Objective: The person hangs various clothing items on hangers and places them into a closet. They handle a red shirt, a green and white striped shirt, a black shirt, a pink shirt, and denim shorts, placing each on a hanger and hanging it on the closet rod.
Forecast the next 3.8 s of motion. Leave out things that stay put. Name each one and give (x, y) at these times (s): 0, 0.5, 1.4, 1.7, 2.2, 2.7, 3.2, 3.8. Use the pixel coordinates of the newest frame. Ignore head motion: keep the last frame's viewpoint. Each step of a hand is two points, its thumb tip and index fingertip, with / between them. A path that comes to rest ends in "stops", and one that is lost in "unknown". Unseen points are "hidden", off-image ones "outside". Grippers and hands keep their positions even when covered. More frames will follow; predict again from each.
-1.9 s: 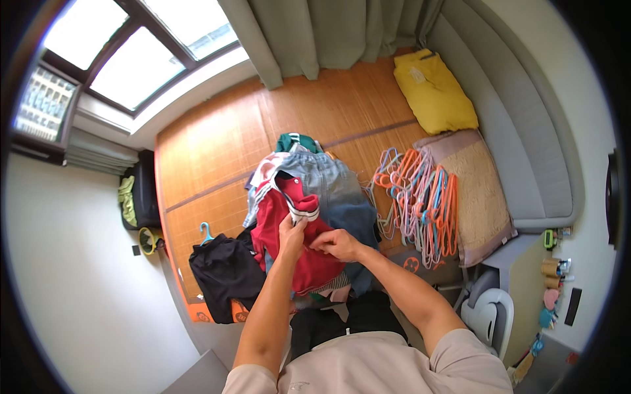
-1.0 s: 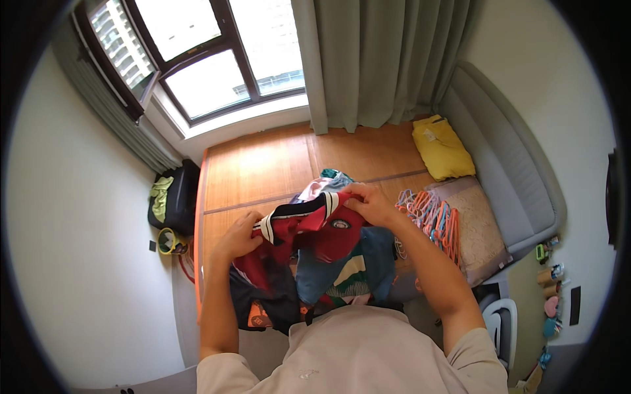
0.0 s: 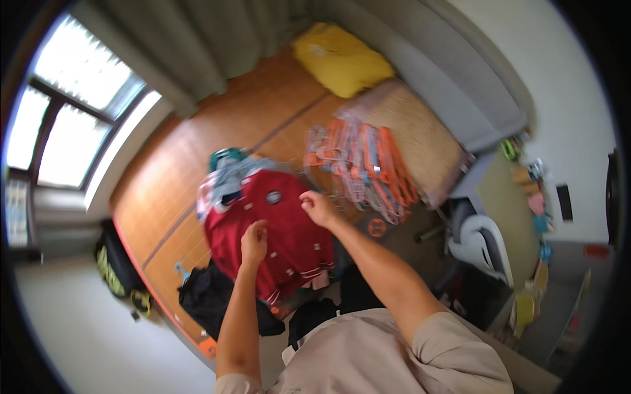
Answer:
red varsity jacket: (271, 234) (271, 234) (278, 235) (277, 238) (270, 254) (263, 263) (254, 278) (233, 291)
orange plastic hanger: (394, 165) (391, 164) (269, 150) (209, 157) (192, 216) (239, 226) (218, 239) (187, 275)
left hand: (264, 229)/(264, 222) (358, 187)/(357, 179) (231, 200)/(213, 214) (228, 220)/(230, 219) (210, 255)/(213, 252) (182, 274)/(187, 269) (181, 292)/(163, 281) (178, 316)/(171, 313)
right hand: (303, 202)/(302, 197) (390, 186)/(389, 173) (293, 140)/(290, 146) (234, 139)/(232, 151) (212, 184)/(215, 196) (258, 215)/(260, 209) (212, 252)/(215, 237) (232, 271)/(229, 254)

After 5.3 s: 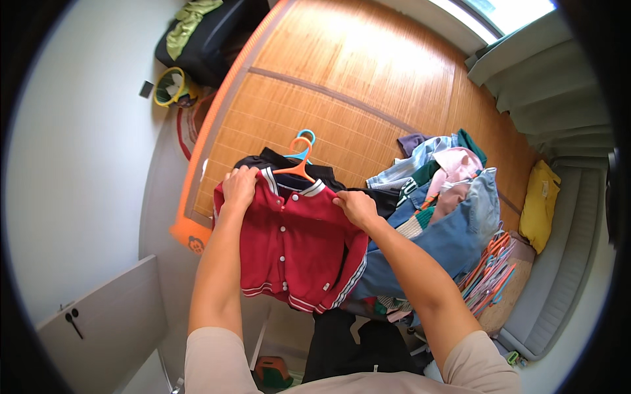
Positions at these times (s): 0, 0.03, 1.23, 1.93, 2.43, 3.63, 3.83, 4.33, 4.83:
red varsity jacket: (291, 241) (292, 242) (300, 253) (269, 303) (304, 343) outside outside outside outside
orange plastic hanger: (298, 169) (299, 168) (271, 302) outside outside hidden hidden hidden hidden
black garment: (271, 161) (271, 161) (245, 292) outside outside hidden hidden hidden hidden
blue plastic hanger: (301, 153) (301, 153) (277, 282) outside outside hidden hidden hidden hidden
left hand: (256, 176)/(256, 171) (259, 174)/(258, 168) (219, 298)/(219, 285) (334, 390)/outside outside outside outside outside outside
right hand: (335, 200)/(340, 200) (335, 198)/(340, 199) (296, 307)/(303, 288) outside outside outside outside unknown

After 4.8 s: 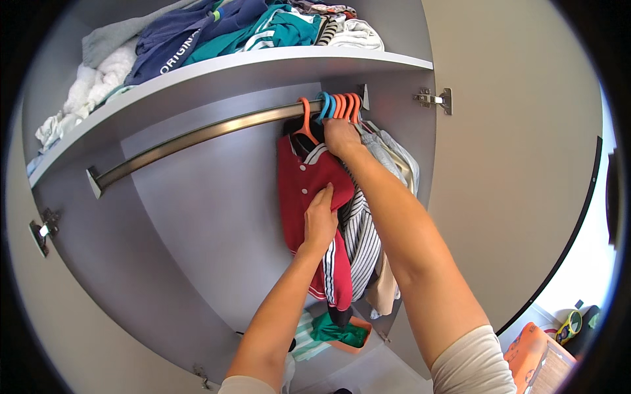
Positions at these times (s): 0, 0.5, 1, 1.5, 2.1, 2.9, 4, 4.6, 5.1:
red varsity jacket: (311, 192) (311, 210) (306, 250) (306, 250) hidden hidden hidden hidden hidden
left hand: (334, 208)/(329, 182) (342, 222)/(341, 189) (414, 361)/(413, 333) unknown
right hand: (331, 131)/(325, 126) (325, 155)/(319, 144) (461, 331)/(452, 319) unknown

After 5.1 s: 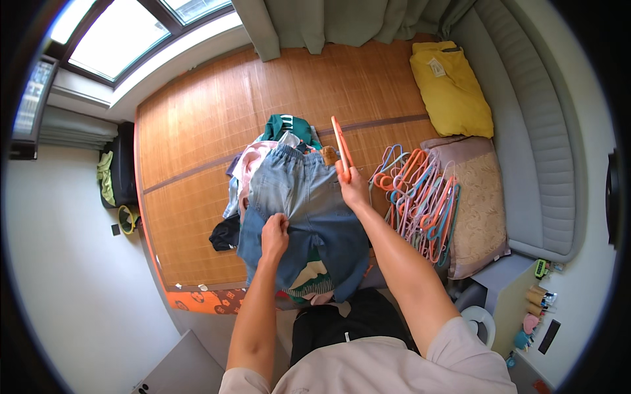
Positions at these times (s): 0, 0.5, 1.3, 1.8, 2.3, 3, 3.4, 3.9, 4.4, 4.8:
denim shorts: (301, 212) (294, 216) (250, 261) (257, 259) (272, 283) (282, 290) (280, 302) (276, 309) (251, 309) (260, 337)
orange plastic hanger: (342, 153) (362, 197) (310, 287) (258, 333) (369, 317) (330, 344) hidden outside (247, 325) (230, 365)
left hand: (286, 221)/(285, 220) (316, 223)/(312, 214) (183, 258)/(199, 238) (231, 269)/(193, 230) (200, 263)/(206, 245) (219, 268)/(220, 254) (231, 272)/(230, 256) (218, 277)/(219, 255) (152, 254)/(161, 245) (194, 304)/(190, 284)
right hand: (337, 175)/(344, 174) (329, 227)/(343, 224) (287, 251)/(312, 241) (256, 272)/(294, 273) (323, 282)/(346, 257) (382, 306)/(366, 242) outside (380, 392)/(319, 377) (315, 277)/(307, 264) (252, 306)/(252, 284)

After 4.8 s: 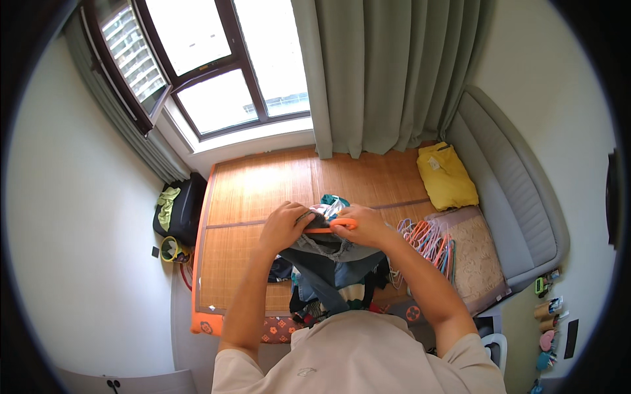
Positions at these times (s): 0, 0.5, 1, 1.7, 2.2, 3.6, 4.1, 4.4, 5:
denim shorts: (330, 258) (322, 248) (254, 285) (207, 301) (248, 293) stops
orange plastic hanger: (330, 229) (321, 200) (229, 264) (205, 268) (249, 257) hidden hidden hidden (248, 254)
blue plastic hanger: hidden hidden hidden hidden hidden (450, 272) (450, 268) (451, 254) (420, 240)
left hand: (310, 217)/(308, 213) (269, 224)/(263, 212) (193, 292)/(185, 281) (176, 281)/(170, 274) (256, 298)/(247, 286) (422, 283)/(425, 275) (420, 273)/(422, 263) (426, 270)/(427, 267) (401, 244)/(403, 243)
right hand: (336, 227)/(335, 224) (342, 199)/(338, 180) (287, 273)/(289, 265) (236, 284)/(242, 285) (276, 272)/(276, 268) (439, 281)/(445, 274) (431, 282)/(433, 275) (447, 274)/(450, 273) (448, 245)/(441, 246)

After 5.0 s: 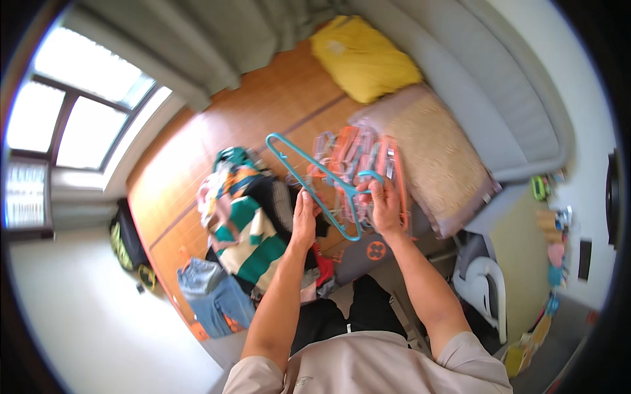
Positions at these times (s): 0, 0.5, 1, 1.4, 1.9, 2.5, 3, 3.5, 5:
blue plastic hanger: (325, 187) (242, 213) (230, 203) (243, 213) (201, 249) (150, 301) (181, 290) (153, 287) (185, 357)
green and white striped shirt: (246, 241) (261, 248) (253, 262) (226, 276) (219, 303) (188, 321) (194, 307) (193, 299) (214, 366)
left hand: (308, 195)/(313, 187) (227, 235)/(220, 238) (226, 253)/(226, 249) (188, 289)/(193, 281) (169, 285)/(175, 280) (133, 317)/(140, 307) (149, 319)/(150, 312) (166, 313)/(160, 306) (186, 369)/(184, 365)
right hand: (373, 183)/(365, 184) (255, 209)/(255, 209) (226, 221)/(233, 213) (239, 216)/(244, 221) (210, 233)/(212, 231) (169, 270)/(172, 280) (180, 276)/(184, 265) (141, 282)/(149, 266) (209, 351)/(202, 346)

